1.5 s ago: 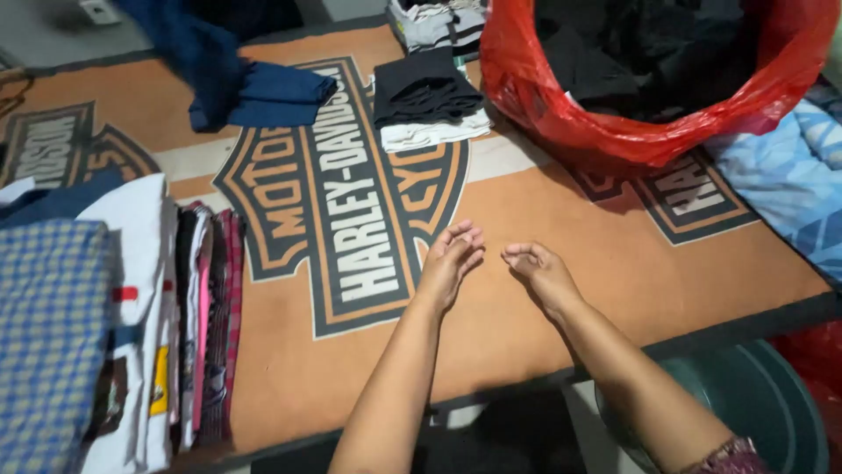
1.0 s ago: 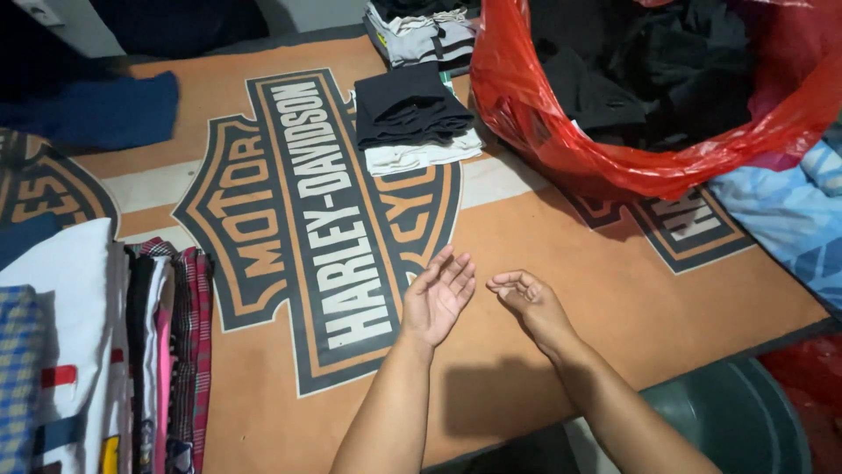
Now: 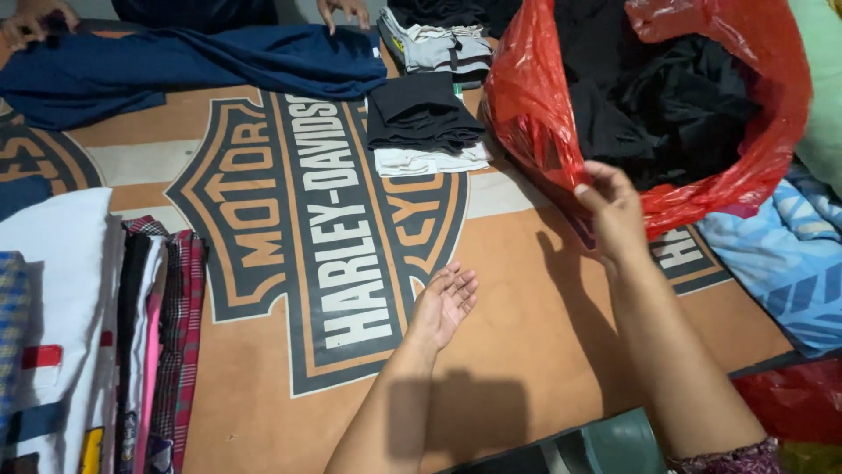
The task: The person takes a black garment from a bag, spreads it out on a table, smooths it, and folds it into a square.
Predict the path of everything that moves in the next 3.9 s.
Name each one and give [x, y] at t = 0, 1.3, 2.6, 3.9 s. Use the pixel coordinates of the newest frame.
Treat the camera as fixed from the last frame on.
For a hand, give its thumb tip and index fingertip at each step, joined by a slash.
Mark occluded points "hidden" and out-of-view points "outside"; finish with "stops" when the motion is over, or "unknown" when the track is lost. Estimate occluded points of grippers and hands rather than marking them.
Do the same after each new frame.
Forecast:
black garment: hidden [624, 137] [661, 135] [485, 238]
left hand: [452, 278]/[457, 265] [454, 275]/[457, 265] [458, 275]/[460, 263] [434, 261]/[459, 263]
right hand: [574, 190]/[585, 163] [654, 159]/[662, 163] [692, 140]/[717, 115] [484, 302]/[480, 289]

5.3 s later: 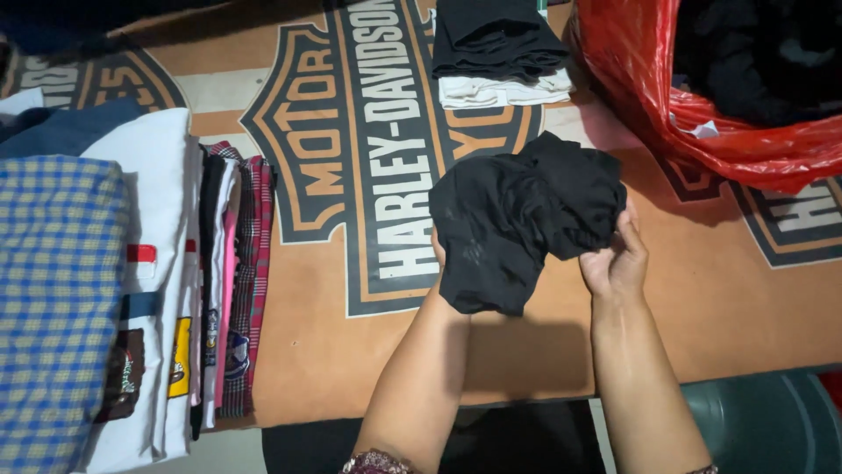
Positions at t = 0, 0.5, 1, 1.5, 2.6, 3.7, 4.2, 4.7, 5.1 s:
black garment: [524, 217] [538, 208] [532, 212] [533, 209] [510, 229] [512, 247] [514, 241] [505, 256] [516, 239]
left hand: [503, 212]/[510, 204] [516, 206]/[505, 179] [468, 199]/[462, 188] [455, 201]/[433, 201] [441, 269]/[451, 258] [422, 277]/[442, 261] [444, 281]/[459, 263] [427, 265]/[460, 267] [471, 281]/[466, 248]
right hand: [622, 206]/[621, 184] [546, 240]/[552, 227] [635, 201]/[622, 188] [625, 192]/[609, 178] [595, 216]/[599, 210] [585, 258]/[598, 265] [600, 256]/[611, 251] [568, 295]/[557, 300] [560, 275]/[561, 278]

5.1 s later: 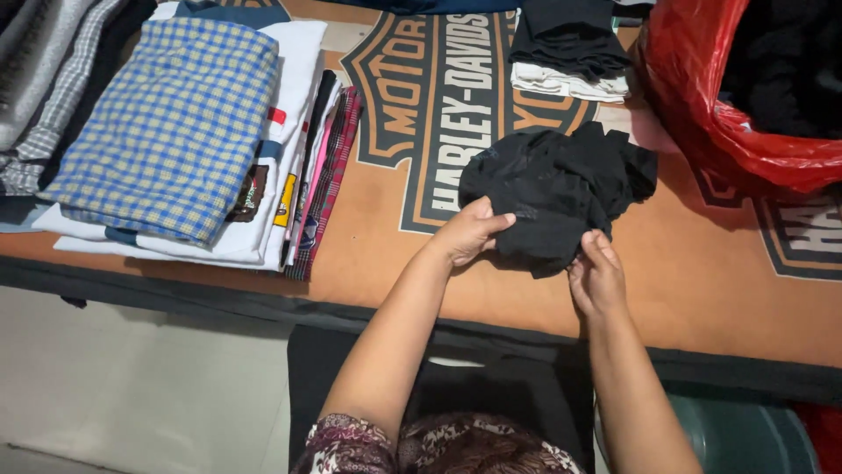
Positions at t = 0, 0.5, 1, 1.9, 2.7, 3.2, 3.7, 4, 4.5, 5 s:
black garment: [555, 195] [552, 195] [551, 195] [552, 196] [551, 196] [552, 196] [556, 204] [557, 204] [523, 207] [514, 204]
left hand: [510, 221]/[509, 197] [524, 251]/[519, 225] [513, 241]/[492, 226] [505, 233]/[490, 230] [518, 252]/[523, 229] [522, 270]/[523, 260] [510, 282]/[510, 259] [490, 246]/[486, 218] [405, 184]/[387, 154] [426, 213]/[404, 217]
right hand: [587, 236]/[587, 238] [574, 242]/[573, 235] [575, 252]/[589, 256] [552, 262]/[559, 242] [555, 258]/[559, 249] [572, 267]/[584, 259] [584, 305]/[595, 296] [587, 302]/[598, 293] [485, 310]/[490, 300] [448, 297]/[451, 282]

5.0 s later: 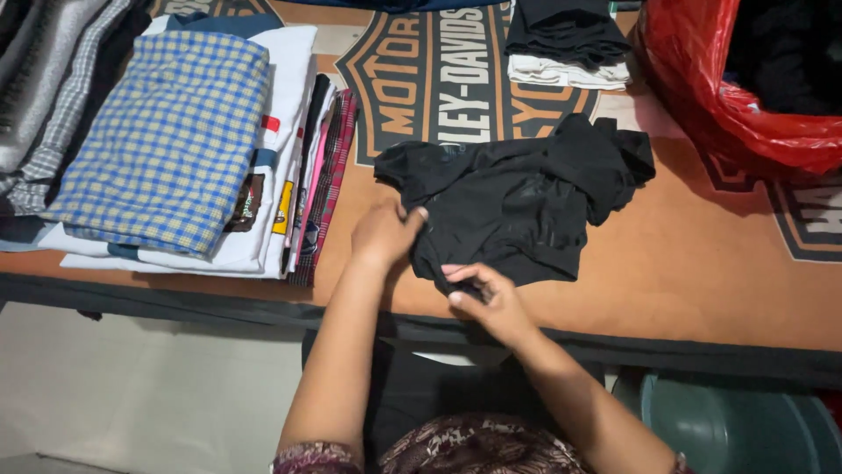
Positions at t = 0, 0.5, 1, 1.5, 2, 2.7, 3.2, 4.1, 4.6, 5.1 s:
left hand: [425, 215]/[403, 219] [442, 277]/[420, 272] [431, 270]/[410, 269] [435, 276]/[417, 250] [449, 289]/[450, 257] [434, 234]/[436, 236] [446, 232]/[441, 199] [476, 250]/[472, 190] [488, 241]/[486, 214] [486, 243]/[487, 229]
right hand: [449, 298]/[452, 283] [594, 263]/[591, 258] [620, 262]/[626, 251] [622, 271]/[615, 259] [618, 254]/[625, 250] [640, 252]/[638, 247] [599, 246]/[597, 239] [562, 230]/[573, 222] [552, 242]/[564, 207] [550, 258]/[555, 232]

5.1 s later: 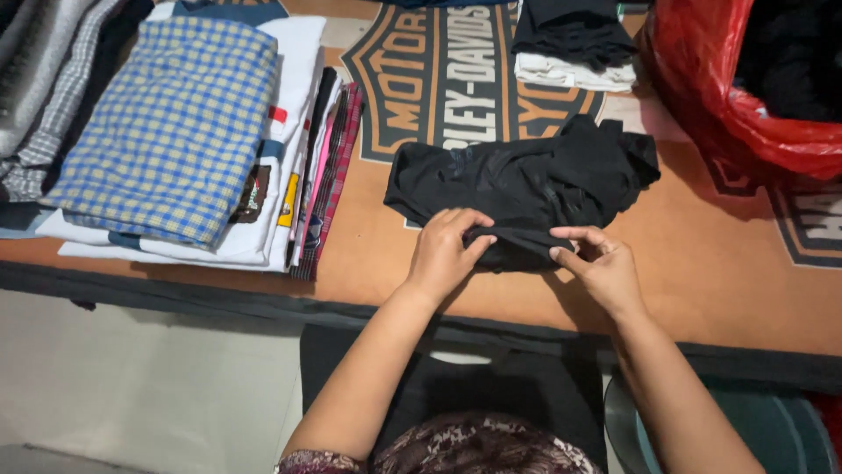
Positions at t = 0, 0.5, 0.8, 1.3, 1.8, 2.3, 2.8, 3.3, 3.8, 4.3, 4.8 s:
black garment: [524, 195] [524, 197] [524, 200] [524, 199] [526, 200] [530, 197] [538, 201] [558, 210] [559, 210] [567, 207] [568, 209]
left hand: [490, 240]/[492, 225] [507, 264]/[504, 249] [469, 218]/[462, 204] [410, 202]/[402, 179] [420, 203]/[409, 174] [404, 207]/[403, 176] [417, 212]/[422, 207] [443, 234]/[428, 201] [437, 225]/[432, 217] [449, 194]/[445, 193] [480, 213]/[486, 204]
right hand: [553, 256]/[559, 230] [519, 280]/[519, 255] [530, 265]/[529, 252] [540, 256]/[538, 247] [568, 239]/[562, 234] [571, 236]/[564, 229] [616, 240]/[608, 227] [634, 223]/[629, 216] [615, 239]/[619, 229] [658, 235]/[654, 227] [634, 224]/[645, 205]

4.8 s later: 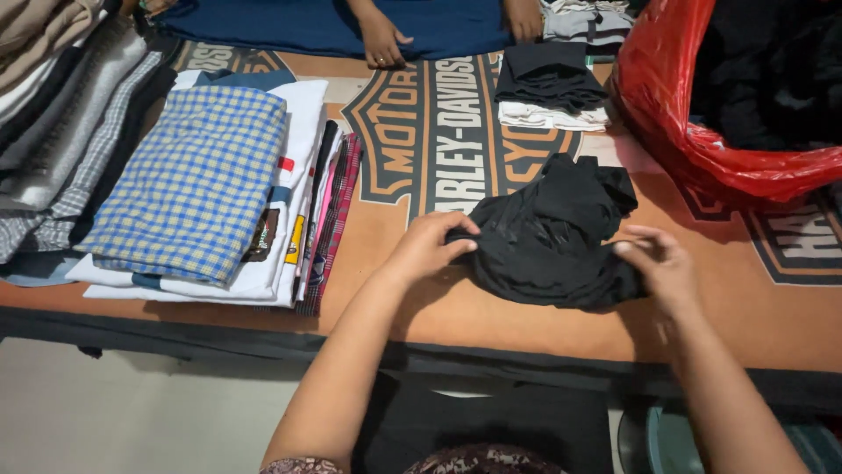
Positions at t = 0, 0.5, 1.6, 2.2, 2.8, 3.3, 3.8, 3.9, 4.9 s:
black garment: [553, 237] [552, 225] [553, 219] [553, 230] [561, 225] [530, 228] [527, 229] [525, 232] [543, 242]
left hand: [472, 243]/[476, 235] [489, 253]/[499, 222] [509, 236]/[516, 229] [441, 195]/[441, 194] [563, 238]/[553, 182] [456, 219]/[455, 214] [393, 227]/[387, 227] [391, 229]/[385, 230] [383, 225]/[385, 234]
right hand: [616, 248]/[625, 230] [548, 239]/[550, 238] [535, 253]/[539, 226] [632, 255]/[640, 242] [569, 203]/[563, 187] [542, 268]/[545, 234] [619, 235]/[644, 229] [627, 226]/[653, 228] [697, 215]/[714, 205]

